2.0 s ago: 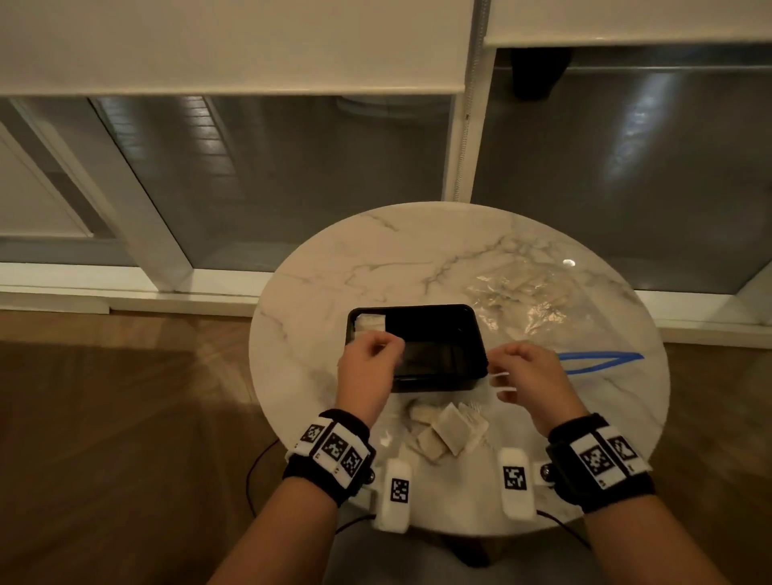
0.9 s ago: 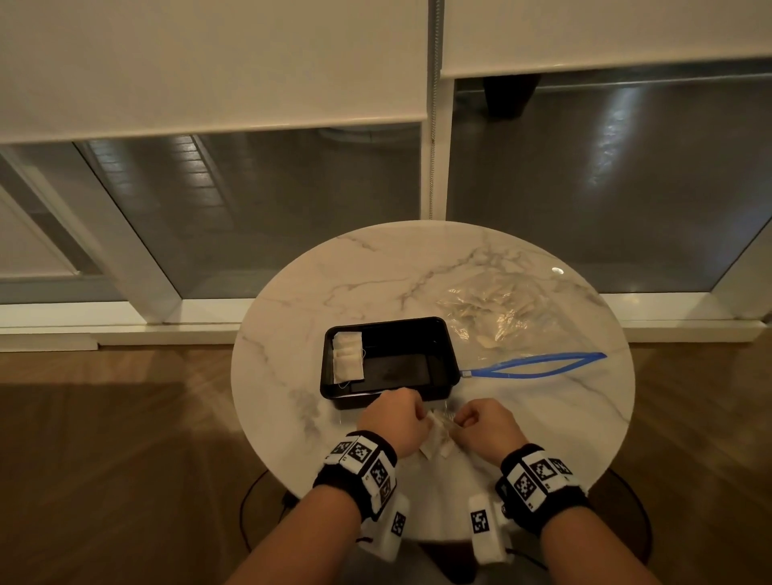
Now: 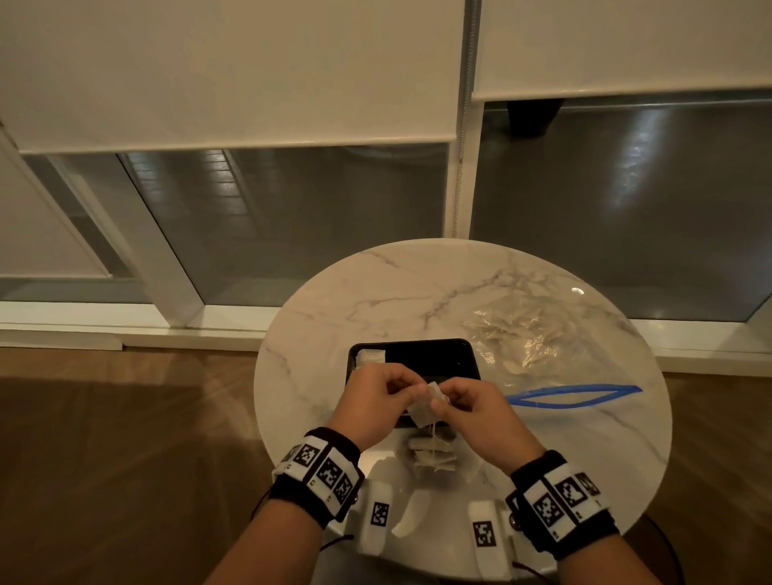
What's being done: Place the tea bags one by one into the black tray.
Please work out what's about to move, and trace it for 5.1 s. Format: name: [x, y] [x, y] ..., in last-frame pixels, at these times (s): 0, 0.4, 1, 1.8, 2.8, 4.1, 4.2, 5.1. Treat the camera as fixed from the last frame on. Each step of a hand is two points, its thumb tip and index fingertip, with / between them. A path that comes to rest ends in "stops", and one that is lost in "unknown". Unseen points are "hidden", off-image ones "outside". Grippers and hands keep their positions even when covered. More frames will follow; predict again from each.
white tea bag: [426, 404] [424, 353] [396, 374] [382, 354] [368, 392] stops
left hand: [423, 385]/[426, 387] [412, 381]/[417, 372] [387, 358]/[393, 357] [369, 358]/[371, 359] [350, 389]/[344, 376] [346, 388]/[342, 375] [345, 387]/[338, 374] [421, 410]/[430, 409]
right hand: [429, 400]/[422, 397] [430, 359]/[429, 354] [404, 369]/[400, 366] [391, 364]/[392, 360] [382, 390]/[383, 386] [378, 398]/[383, 391] [381, 394]/[385, 388] [472, 451]/[482, 439]

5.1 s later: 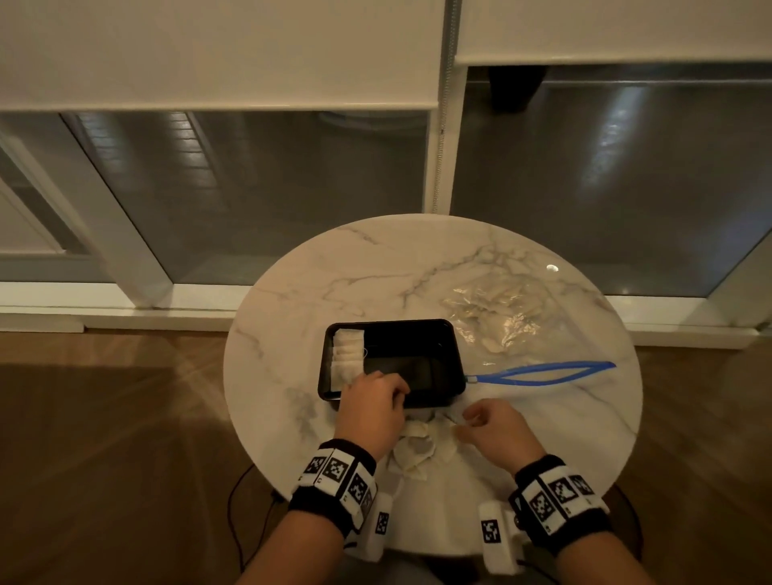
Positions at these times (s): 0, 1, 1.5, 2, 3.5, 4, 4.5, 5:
white tea bag: [448, 437] [449, 402] [422, 361] [393, 348] [343, 388] stops
left hand: [401, 392]/[411, 390] [411, 375]/[418, 380] [399, 357]/[404, 363] [378, 347]/[375, 334] [318, 377]/[323, 382] [314, 374]/[322, 383] [317, 367]/[307, 371] [404, 377]/[402, 368]
right hand: [452, 431]/[463, 419] [462, 402]/[460, 395] [439, 372]/[436, 370] [406, 343]/[404, 348] [355, 380]/[353, 379] [359, 379]/[360, 381] [392, 351]/[396, 344] [470, 404]/[469, 399]

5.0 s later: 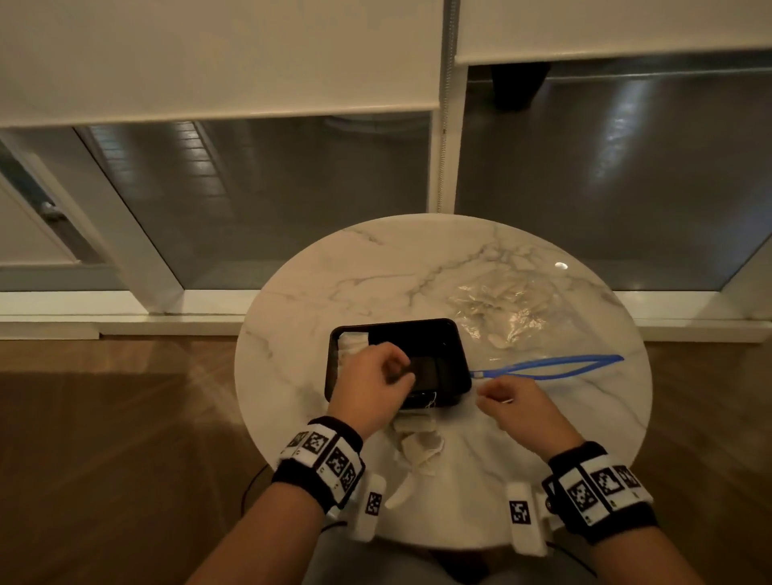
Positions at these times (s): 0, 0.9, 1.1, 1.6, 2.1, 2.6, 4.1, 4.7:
white tea bag: hidden hidden [430, 453] [430, 453] [438, 449] [444, 426] [367, 370] [348, 384]
white tea bag: hidden [429, 438] [437, 428] [469, 423] hidden hidden hidden hidden
left hand: [410, 373]/[408, 364] [404, 443]/[399, 427] [404, 437]/[399, 418] [414, 434]/[396, 423] [416, 437]/[405, 434] [423, 435]/[407, 443] [329, 376]/[321, 363] [328, 383]/[324, 369]
right hand: [476, 399]/[475, 394] [422, 444]/[433, 432] [438, 430]/[437, 438] [472, 423]/[487, 414] [431, 463]/[434, 431] [442, 431]/[447, 440] [374, 359]/[373, 357] [359, 386]/[360, 381]

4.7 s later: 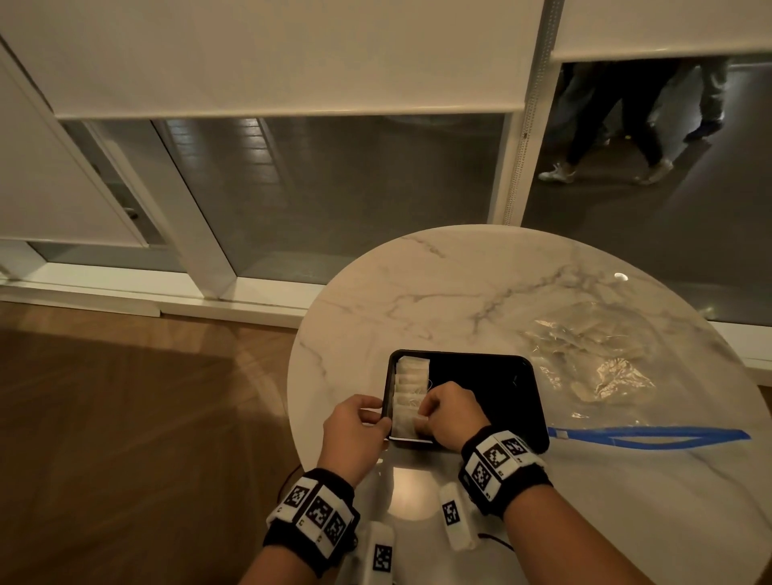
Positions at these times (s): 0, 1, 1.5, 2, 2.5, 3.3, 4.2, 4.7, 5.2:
white tea bag: hidden hidden [471, 492] [473, 490] [473, 470] [464, 446] [471, 396] [441, 384] [444, 385]
left hand: [385, 418]/[382, 402] [392, 416]/[386, 426] [398, 417]/[391, 437] [398, 420]/[392, 437] [382, 410]/[366, 406] [452, 424]/[459, 430] [428, 434]/[434, 436] [410, 430]/[395, 402] [413, 430]/[395, 404]
right hand: [417, 424]/[418, 419] [458, 394]/[465, 393] [470, 509]/[466, 469] [468, 485]/[466, 467] [480, 462]/[474, 470] [523, 460]/[523, 482] [477, 387]/[474, 384] [451, 380]/[455, 374] [452, 389]/[457, 380]

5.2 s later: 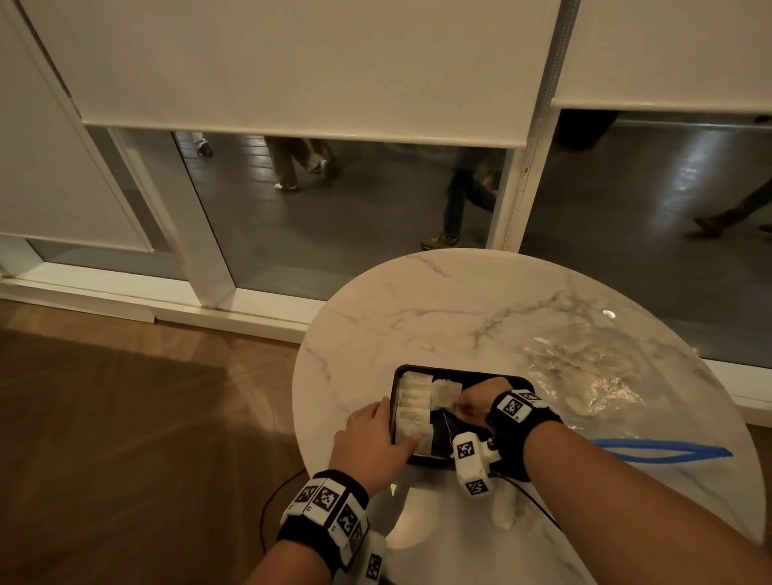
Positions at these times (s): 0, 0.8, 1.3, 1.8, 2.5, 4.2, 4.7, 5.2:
white tea bag: hidden [501, 505] [501, 505] [527, 507] [562, 519] stops
bunch of white tea bags: hidden hidden hidden hidden hidden hidden [611, 384] [608, 400]
left hand: [418, 433]/[400, 409] [456, 448]/[459, 438] [453, 446]/[459, 439] [439, 440]/[446, 434] [501, 463]/[503, 447] [596, 453]/[619, 412] [590, 430]/[614, 388] [573, 419]/[598, 378]
right hand: [453, 401]/[457, 393] [485, 381]/[483, 385] [549, 439]/[541, 434] [519, 509]/[506, 486] [614, 468]/[605, 449] unknown

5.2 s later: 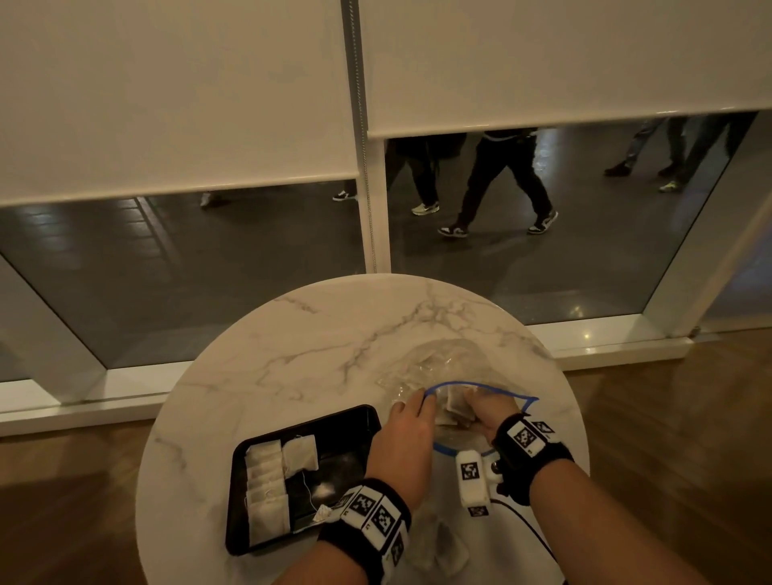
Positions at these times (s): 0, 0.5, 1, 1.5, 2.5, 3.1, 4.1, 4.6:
bunch of white tea bags: [456, 404] [479, 442] [412, 497] [340, 495] [304, 498] [218, 502] stops
white tea bag: hidden hidden hidden hidden [338, 473] [354, 455] [307, 463] [299, 462]
left hand: [420, 438]/[434, 391] [439, 447]/[455, 427] [389, 463]/[410, 470] [340, 497]/[343, 473] [315, 510]/[308, 477] [228, 504]/[217, 482] stops
right hand: [461, 395]/[457, 395] [484, 441]/[471, 436] [421, 491]/[402, 485] [364, 514]/[377, 490] [349, 479]/[352, 474] [364, 457]/[357, 440] [315, 474]/[317, 468] [308, 477]/[317, 470]

